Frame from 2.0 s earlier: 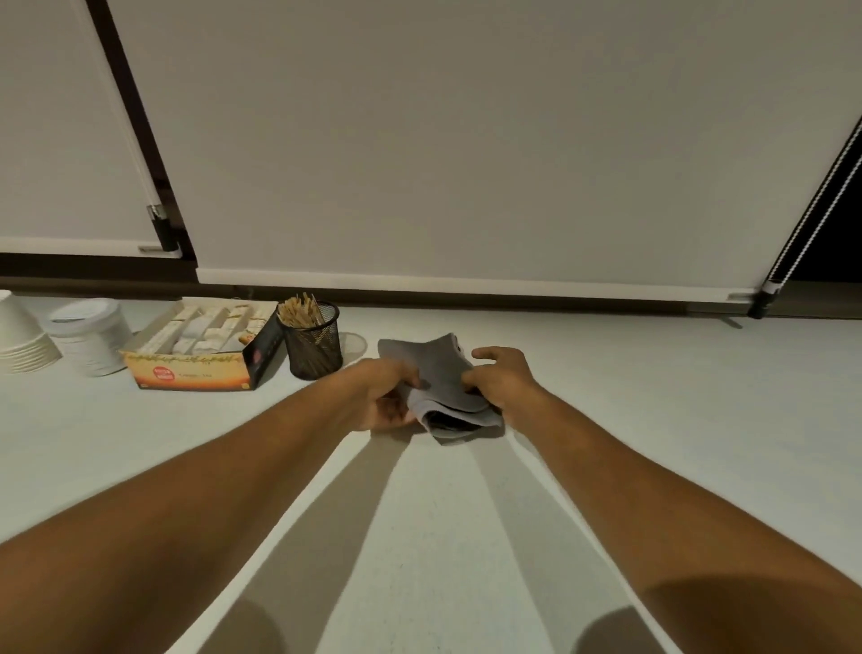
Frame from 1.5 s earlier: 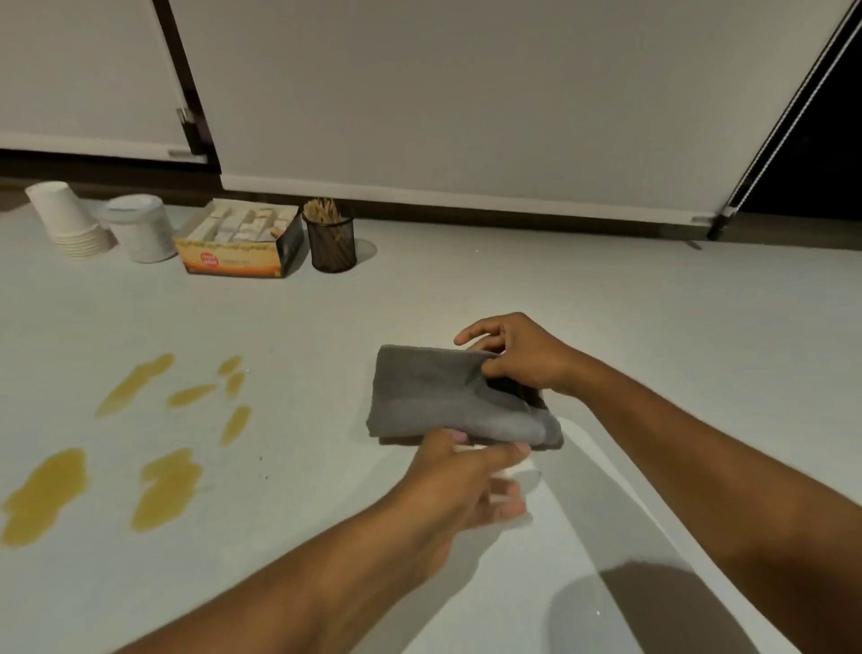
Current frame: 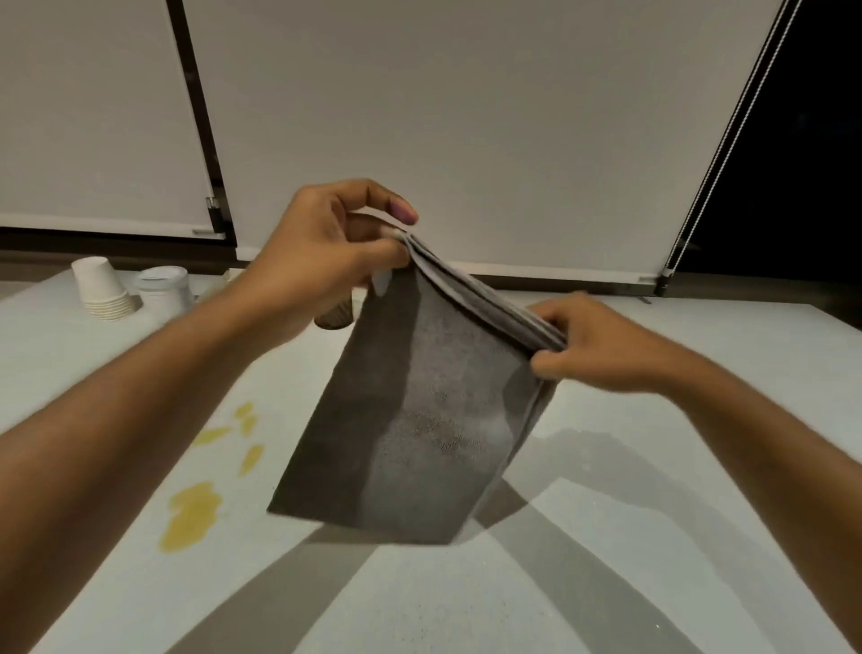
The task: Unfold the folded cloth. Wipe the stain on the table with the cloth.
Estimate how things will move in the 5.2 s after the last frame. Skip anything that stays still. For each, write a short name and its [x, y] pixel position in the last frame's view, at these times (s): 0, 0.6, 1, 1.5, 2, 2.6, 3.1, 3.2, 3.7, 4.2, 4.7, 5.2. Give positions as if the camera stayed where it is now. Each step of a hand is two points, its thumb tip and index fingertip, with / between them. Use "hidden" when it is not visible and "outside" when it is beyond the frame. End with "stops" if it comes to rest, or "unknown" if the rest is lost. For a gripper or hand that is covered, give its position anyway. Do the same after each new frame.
grey cloth: [420, 411] [416, 462] [410, 471] [360, 484] [261, 504] [176, 550] [198, 408] [154, 449] [179, 468] [198, 592] [208, 615] [183, 465]
left hand: [399, 257]/[410, 228] [344, 425]/[359, 404] [341, 521]/[367, 496] [265, 457]/[279, 430] [3, 491]/[27, 454] outside/[29, 446] outside/[27, 443] outside/[26, 442] outside/[17, 448] outside/[28, 451] outside/[27, 453] outside/[27, 451]
right hand: [535, 366]/[521, 364] [480, 400]/[476, 408] [444, 516]/[445, 479] [349, 459]/[354, 477] [180, 504]/[197, 457] [106, 546]/[125, 494] [136, 400]/[158, 376] [83, 449]/[104, 417] [109, 465]/[135, 427] [139, 575]/[172, 512] [155, 605]/[176, 537] [120, 455]/[146, 419]

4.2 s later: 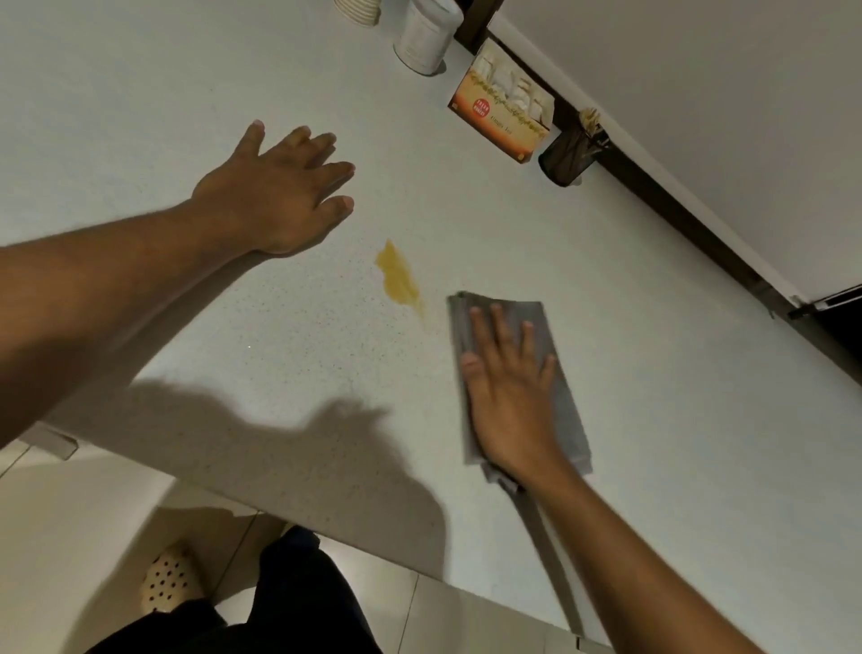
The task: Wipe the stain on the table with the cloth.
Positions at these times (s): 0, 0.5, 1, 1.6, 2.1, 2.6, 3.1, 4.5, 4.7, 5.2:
grey cloth: [516, 386] [535, 409] [468, 260] [554, 267] [453, 222] [427, 285] [391, 301] [418, 308] [491, 236] [360, 168]
left hand: [351, 200]/[348, 162] [346, 203]/[345, 163] [346, 194]/[346, 161] [344, 188]/[342, 151] [291, 182]/[270, 144] [288, 182]/[280, 137] [288, 184]/[281, 137] [285, 181]/[280, 136] [286, 179]/[280, 135] [284, 158]/[262, 88]
right hand: [478, 349]/[484, 305] [494, 380]/[494, 331] [433, 220]/[442, 192] [532, 233]/[539, 214] [423, 200]/[410, 170] [391, 285]/[366, 242] [340, 288]/[326, 240] [372, 288]/[357, 241] [461, 204]/[464, 179] [306, 148]/[293, 111]

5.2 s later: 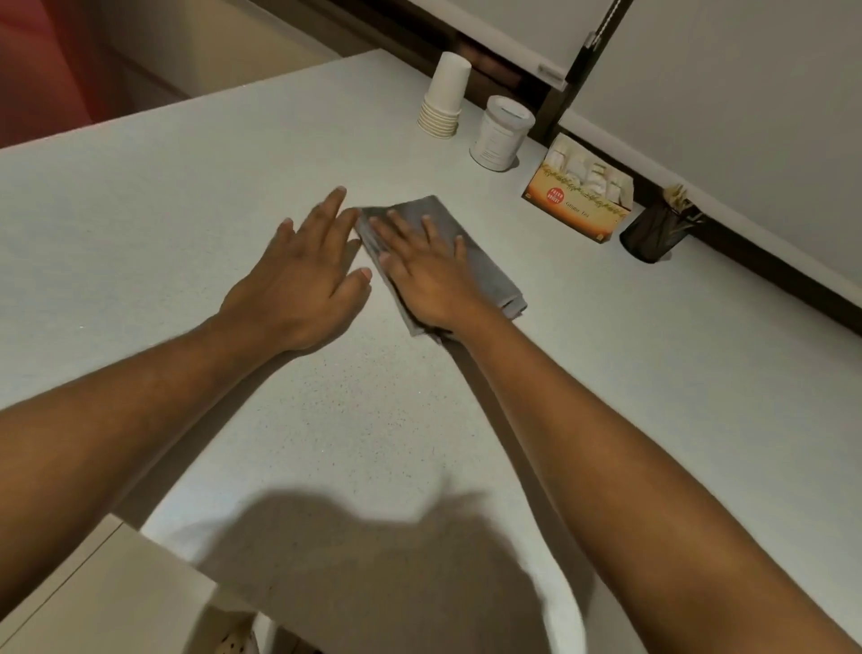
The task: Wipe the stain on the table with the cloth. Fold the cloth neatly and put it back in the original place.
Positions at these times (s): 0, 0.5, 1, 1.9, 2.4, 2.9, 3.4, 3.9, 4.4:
grey cloth: [436, 264] [596, 347] [511, 457] [574, 407] [577, 399] [636, 390] [843, 254] [752, 474] [641, 396]
left hand: [367, 265]/[353, 207] [367, 276]/[372, 224] [366, 285]/[371, 245] [511, 352]/[510, 333] [614, 298]/[642, 310] [650, 255]/[673, 235] [813, 141]/[845, 113] [654, 482]/[688, 482] [599, 331]/[603, 316]
right hand: [388, 252]/[378, 220] [546, 319]/[587, 293] [476, 455]/[454, 399] [506, 423]/[517, 366] [573, 385]/[608, 354] [784, 352]/[771, 347] outside [832, 573]/[828, 551] [710, 389]/[707, 365]

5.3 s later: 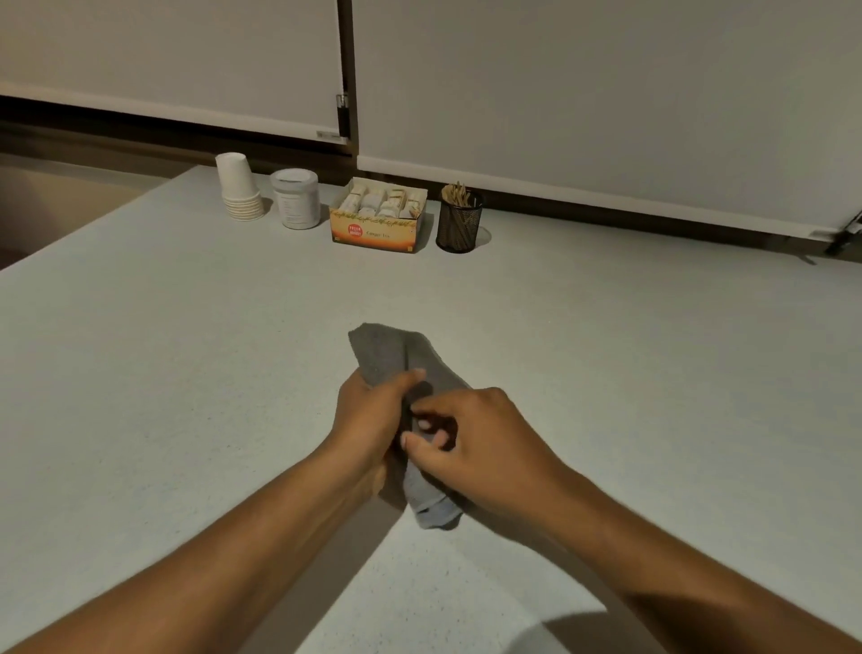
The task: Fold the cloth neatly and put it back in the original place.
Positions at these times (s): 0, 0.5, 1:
grey cloth: [411, 411] [484, 346] [537, 276]
left hand: [421, 371]/[419, 374] [480, 304]/[491, 285] [518, 265]/[510, 232]
right hand: [409, 432]/[417, 443] [513, 322]/[495, 319] [552, 263]/[557, 243]

